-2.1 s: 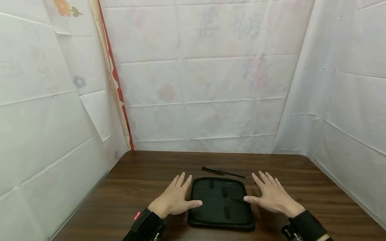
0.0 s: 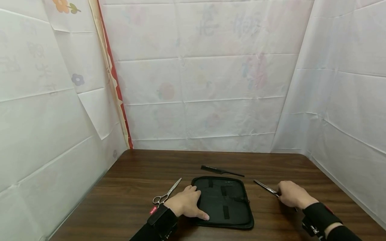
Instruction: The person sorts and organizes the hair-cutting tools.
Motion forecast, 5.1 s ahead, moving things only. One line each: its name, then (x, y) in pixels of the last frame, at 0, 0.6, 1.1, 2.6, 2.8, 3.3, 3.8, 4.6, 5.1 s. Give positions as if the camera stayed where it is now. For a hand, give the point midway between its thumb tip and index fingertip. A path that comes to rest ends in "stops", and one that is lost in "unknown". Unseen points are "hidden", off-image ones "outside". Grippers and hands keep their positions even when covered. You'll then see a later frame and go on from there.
silver thinning scissors: (273, 191) (274, 193) (275, 193) (256, 190) (253, 190) (246, 191) (242, 190) (232, 190) (228, 190)
right hand: (276, 198) (279, 198) (277, 199) (256, 197) (253, 197) (245, 197) (241, 196) (231, 197) (226, 196)

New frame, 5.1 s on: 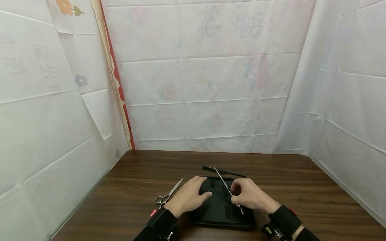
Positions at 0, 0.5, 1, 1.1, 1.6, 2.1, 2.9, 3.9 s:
silver thinning scissors: (230, 191) (227, 189) (224, 187) (223, 187) (221, 187) (218, 187) (215, 186) (206, 184)
left hand: (204, 187) (210, 181) (213, 179) (213, 179) (215, 179) (212, 179) (209, 176) (204, 174)
right hand: (228, 196) (225, 194) (221, 192) (220, 193) (218, 194) (215, 193) (212, 191) (223, 194)

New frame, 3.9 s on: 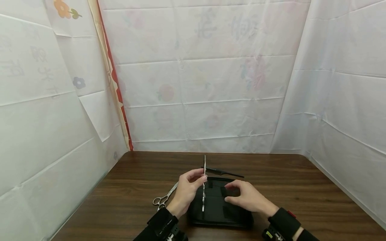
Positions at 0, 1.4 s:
right hand: (220, 193) (224, 205)

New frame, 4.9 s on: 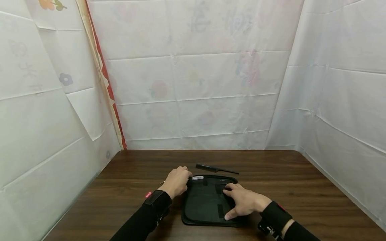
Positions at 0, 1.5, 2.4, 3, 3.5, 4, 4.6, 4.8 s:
left hand: (182, 182) (183, 183) (185, 182) (186, 181) (188, 182) (190, 182) stops

